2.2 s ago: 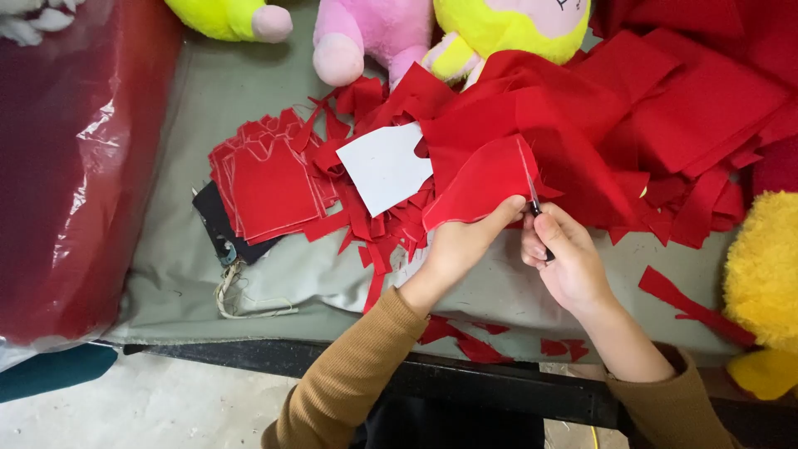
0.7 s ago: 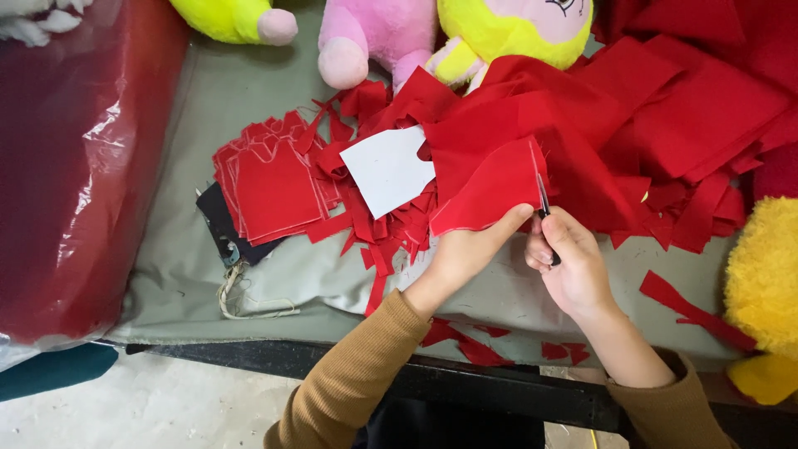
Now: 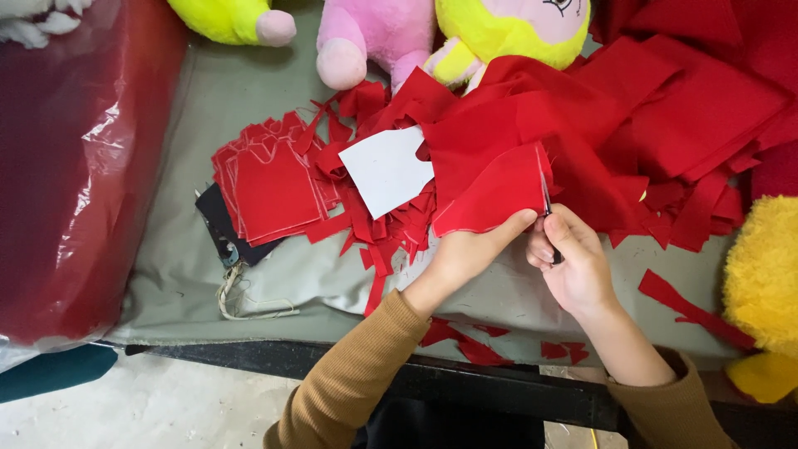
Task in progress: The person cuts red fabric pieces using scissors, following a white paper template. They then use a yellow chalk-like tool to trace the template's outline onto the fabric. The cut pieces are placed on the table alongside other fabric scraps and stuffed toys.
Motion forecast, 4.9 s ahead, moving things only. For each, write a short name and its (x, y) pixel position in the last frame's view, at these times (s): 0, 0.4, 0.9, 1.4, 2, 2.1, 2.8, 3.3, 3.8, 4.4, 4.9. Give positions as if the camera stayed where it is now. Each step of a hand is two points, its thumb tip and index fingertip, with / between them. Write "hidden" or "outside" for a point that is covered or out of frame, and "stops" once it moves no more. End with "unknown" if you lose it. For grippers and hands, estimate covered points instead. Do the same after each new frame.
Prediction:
red fabric piece with chalk outline: (497, 191) (498, 191) (504, 193) (505, 193) (510, 196) (510, 195) (514, 199) (514, 199) (519, 205) stops
black thread-snip scissors: (547, 211) (548, 211) (553, 210) (555, 209) (560, 209) (560, 209) (565, 207) (565, 205) (566, 208) (571, 205) (573, 206)
left hand: (528, 223)/(506, 195) (529, 221)/(505, 194) (536, 222)/(515, 194) (540, 223)/(523, 198) (544, 230)/(525, 204) (543, 231)/(528, 205) (557, 233)/(535, 207) (553, 233)/(534, 208) (564, 238)/(540, 217) (567, 240)/(544, 222) (561, 245)/(544, 219)
right hand: (551, 217)/(539, 229) (553, 216)/(538, 230) (556, 216)/(544, 227) (559, 214)/(548, 228) (563, 212)/(551, 226) (564, 213)/(552, 226) (567, 211)/(556, 226) (566, 208)/(553, 222) (568, 202)/(542, 209) (569, 202)/(547, 211) (571, 203)/(550, 213)

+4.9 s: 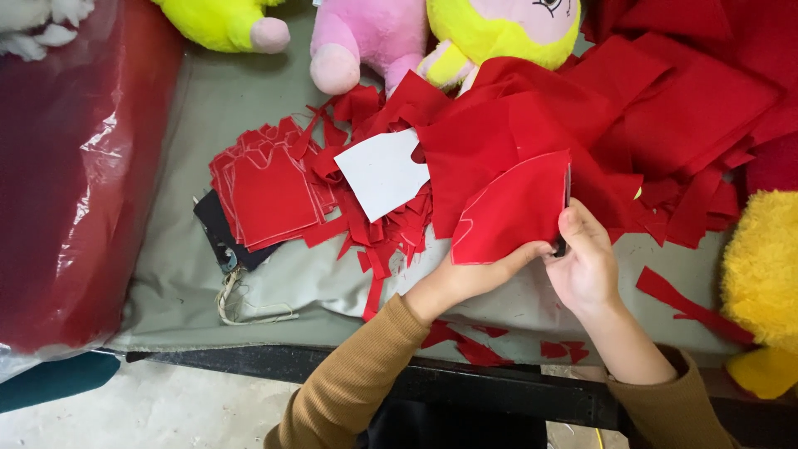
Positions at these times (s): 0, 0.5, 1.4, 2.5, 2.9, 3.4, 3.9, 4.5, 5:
red fabric piece with chalk outline: (516, 211) (518, 216) (530, 222) (526, 226) (503, 252) (497, 232) (497, 241) stops
black thread-snip scissors: (566, 206) (569, 207) (596, 206) (585, 196) (555, 215) (530, 216) stops
left hand: (555, 244)/(538, 220) (558, 250)/(536, 234) (561, 262)/(542, 235) (506, 309)/(496, 310) (517, 241)/(510, 218) (499, 199)/(500, 201) (511, 207)/(510, 207) stops
right hand: (564, 203)/(544, 213) (568, 206)/(547, 213) (597, 201)/(565, 212) (548, 213)/(551, 204) (519, 236)/(525, 245) (540, 223)/(522, 242) (542, 218)/(515, 240) (536, 216)/(508, 245) (538, 219)/(519, 246)

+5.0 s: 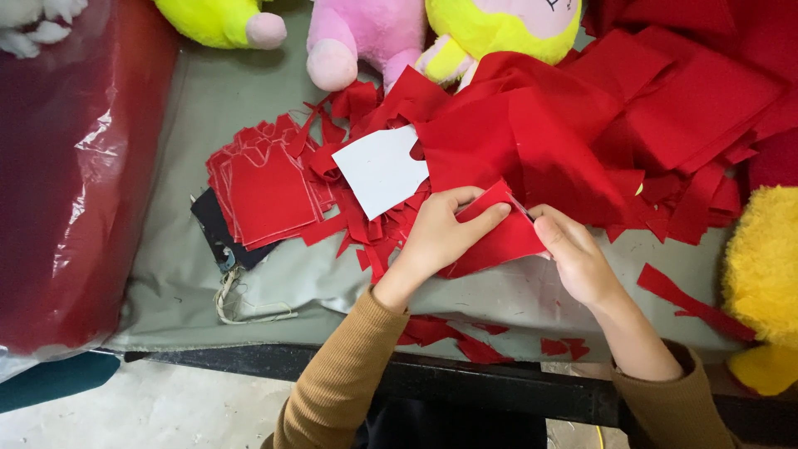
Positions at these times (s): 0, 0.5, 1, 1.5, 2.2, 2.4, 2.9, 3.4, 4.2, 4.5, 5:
red fabric piece with chalk outline: (496, 237) (497, 239) (496, 238) (496, 238) (495, 238) (496, 239) (498, 245) (499, 246) (498, 245) (500, 252) (502, 252)
left hand: (509, 205)/(507, 204) (511, 207)/(508, 207) (510, 204)/(509, 204) (509, 206)/(508, 206) (508, 206)/(507, 204) (509, 205)/(508, 202) (515, 214)/(515, 210) (516, 214)/(516, 211) (516, 215)/(516, 211) (519, 223)/(520, 216) (521, 223)/(522, 219)

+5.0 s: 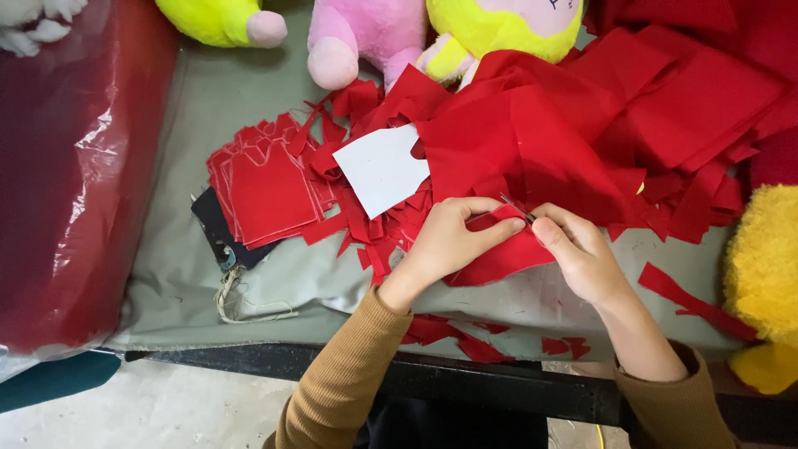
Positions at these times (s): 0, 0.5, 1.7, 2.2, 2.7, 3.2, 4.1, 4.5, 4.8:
red fabric piece with chalk outline: (504, 251) (502, 250) (505, 188) (525, 187) (528, 188) (522, 207) (526, 212) (530, 230) (474, 173)
black thread-snip scissors: (527, 217) (528, 215) (585, 193) (633, 185) (634, 184) (615, 191) (635, 184) (634, 185) (589, 195)
left hand: (523, 222)/(524, 217) (521, 222)/(522, 218) (459, 172)/(475, 166) (434, 164)/(480, 162) (438, 163)/(488, 167) (518, 223)/(519, 191) (476, 173)/(509, 180) (543, 251)/(522, 205) (505, 192)/(492, 186)
right hand: (536, 219)/(526, 242) (538, 216)/(528, 237) (541, 217)/(567, 211) (575, 197)/(604, 199) (584, 195)/(608, 199) (573, 209)/(595, 206) (588, 202)/(611, 207) (584, 202)/(607, 202) (597, 197)/(571, 205)

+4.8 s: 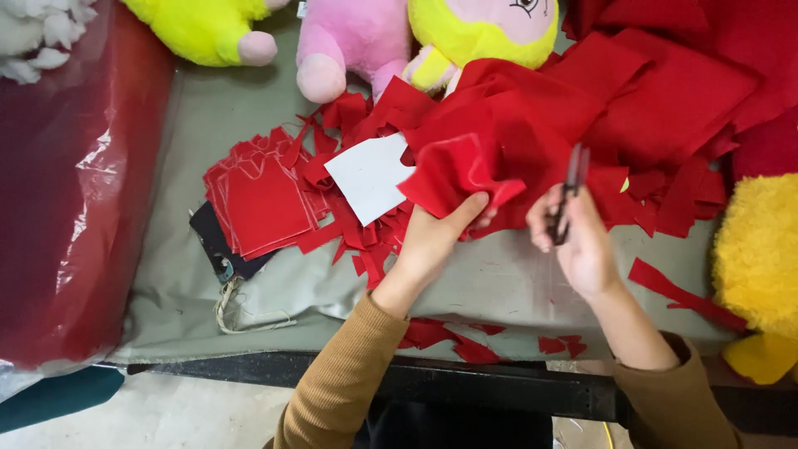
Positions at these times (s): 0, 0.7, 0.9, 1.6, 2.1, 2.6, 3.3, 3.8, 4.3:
black thread-snip scissors: (569, 195) (505, 213) (502, 220) (499, 216) (501, 214) (502, 216) stops
left hand: (488, 196)/(476, 190) (485, 191)/(452, 169) (493, 198)/(453, 173) (496, 195)/(452, 174) (494, 198)/(452, 177) (495, 198)/(458, 180) (496, 199)/(460, 178) (502, 206)/(464, 180) (505, 205)/(468, 181)
right hand: (576, 196)/(553, 205) (499, 229)/(498, 210) (499, 227)/(492, 216) (501, 219)/(494, 211) (504, 220)/(499, 212) (502, 221)/(496, 213) (502, 220)/(498, 214) (503, 216)/(499, 212) (505, 214)/(500, 210)

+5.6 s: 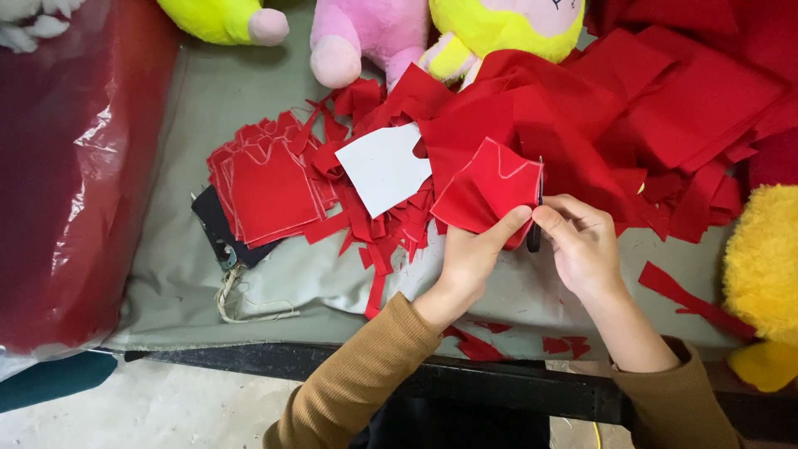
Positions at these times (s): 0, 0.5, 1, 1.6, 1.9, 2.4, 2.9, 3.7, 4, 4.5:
red fabric piece with chalk outline: (489, 187) (472, 171) (476, 168) (498, 181) (501, 184) (503, 185) stops
black thread-snip scissors: (537, 207) (547, 196) (543, 204) (546, 214) (546, 216) stops
left hand: (534, 207)/(498, 183) (491, 191)/(485, 193) (506, 183)/(481, 173) (511, 206)/(496, 190) (508, 208)/(496, 197) (508, 211)/(496, 200) (510, 213)/(498, 212) (510, 212)/(497, 209) (510, 213)/(496, 209) (515, 212)/(496, 219)
right hand: (533, 207)/(527, 202) (550, 202)/(542, 189) (550, 216)/(538, 202) (557, 221)/(545, 220) (556, 224)/(548, 221) (557, 227)/(545, 226) (556, 229)/(546, 228) (553, 229)/(545, 228) (554, 229)/(550, 226) (551, 232)/(543, 228)

